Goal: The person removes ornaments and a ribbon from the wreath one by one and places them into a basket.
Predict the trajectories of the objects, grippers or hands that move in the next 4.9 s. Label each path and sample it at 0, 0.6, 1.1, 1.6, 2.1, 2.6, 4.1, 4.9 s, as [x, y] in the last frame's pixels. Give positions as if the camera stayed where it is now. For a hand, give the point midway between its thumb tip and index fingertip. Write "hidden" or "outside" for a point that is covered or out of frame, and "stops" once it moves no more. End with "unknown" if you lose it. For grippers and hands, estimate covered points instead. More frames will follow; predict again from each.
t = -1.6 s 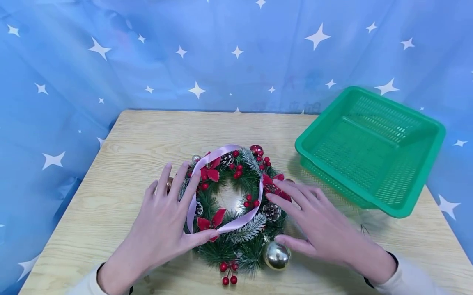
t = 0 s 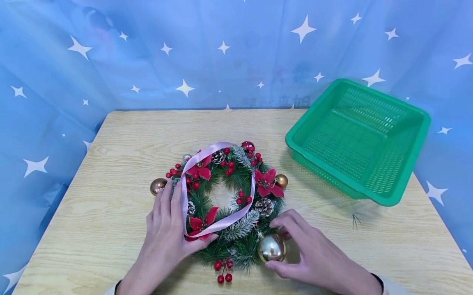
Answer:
large silver ball ornament: [271, 249] [273, 247] [276, 237] [277, 223] [289, 198] [308, 169] [334, 125] [324, 124]
right hand: [272, 247] [275, 249] [278, 239] [282, 224] [295, 200] [315, 171] [342, 124] [328, 123]

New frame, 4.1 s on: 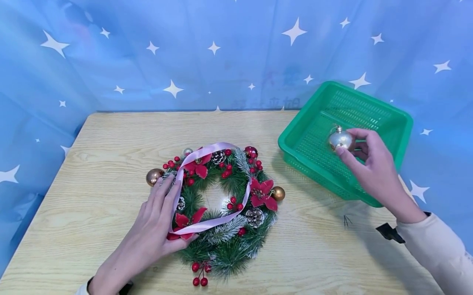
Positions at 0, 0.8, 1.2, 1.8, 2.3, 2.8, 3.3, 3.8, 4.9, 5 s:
large silver ball ornament: [340, 142] [330, 139] [325, 143] [323, 153] stops
right hand: [348, 142] [335, 139] [328, 144] [327, 153] [326, 155] [326, 153] [328, 142] [324, 144] [271, 190] [269, 192]

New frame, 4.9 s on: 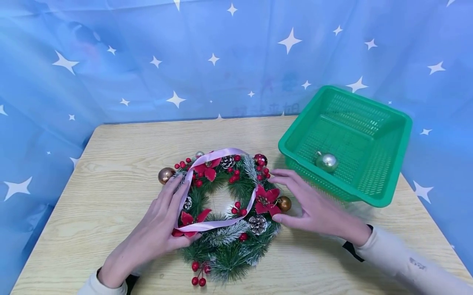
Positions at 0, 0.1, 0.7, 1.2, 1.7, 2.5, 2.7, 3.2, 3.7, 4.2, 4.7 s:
small gold ball ornament: [284, 203] [284, 203] [284, 203] hidden hidden [279, 221] [277, 222] [275, 225] [274, 230] [277, 234] [277, 234]
red polka-dot ball ornament: [260, 161] [260, 161] [262, 161] [262, 163] [265, 169] [274, 172] [273, 174] [274, 176] [275, 180] stops
left hand: [197, 208] [196, 208] [196, 207] [192, 206] [200, 215] [203, 213] [202, 212] [199, 214] [204, 216] [203, 214] [201, 210]
right hand: [276, 197] [273, 199] [264, 205] [263, 207] [258, 214] [263, 208] [261, 208] [259, 210] [258, 213] [268, 211] [280, 217]

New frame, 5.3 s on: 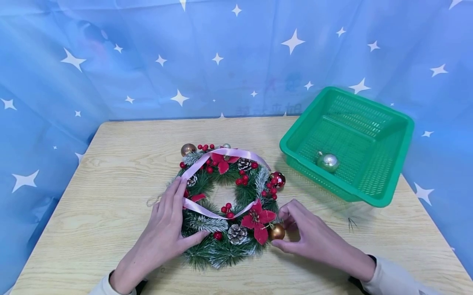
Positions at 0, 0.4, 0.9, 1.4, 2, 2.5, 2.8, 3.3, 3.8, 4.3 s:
small gold ball ornament: [277, 232] [277, 232] [279, 230] [285, 223] [291, 209] [306, 189] [315, 177] [327, 165] [335, 162] [336, 166]
right hand: [282, 233] [280, 234] [281, 234] [287, 227] [295, 213] [310, 193] [320, 181] [332, 168] [340, 163] [339, 167]

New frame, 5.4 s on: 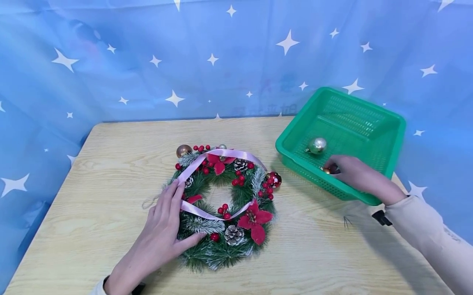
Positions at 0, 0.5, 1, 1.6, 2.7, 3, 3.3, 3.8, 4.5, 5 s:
right hand: [332, 173] [332, 170] [331, 161] [310, 163] [260, 202] [258, 204] [256, 208] [258, 207] [257, 201] [254, 205]

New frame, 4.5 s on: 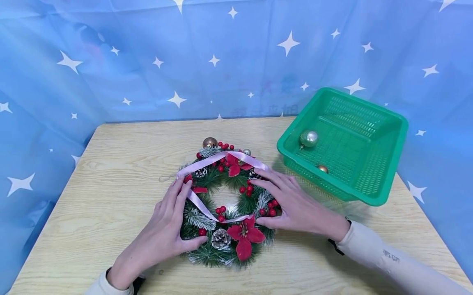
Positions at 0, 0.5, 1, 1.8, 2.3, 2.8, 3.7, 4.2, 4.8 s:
red polka-dot ball ornament: [276, 181] [276, 181] [276, 181] [276, 181] [282, 214] [283, 211] [298, 185] [317, 166] [331, 156]
right hand: [259, 202] [256, 206] [257, 207] [281, 212] [283, 217] [283, 215] [301, 189] [322, 170] [336, 156]

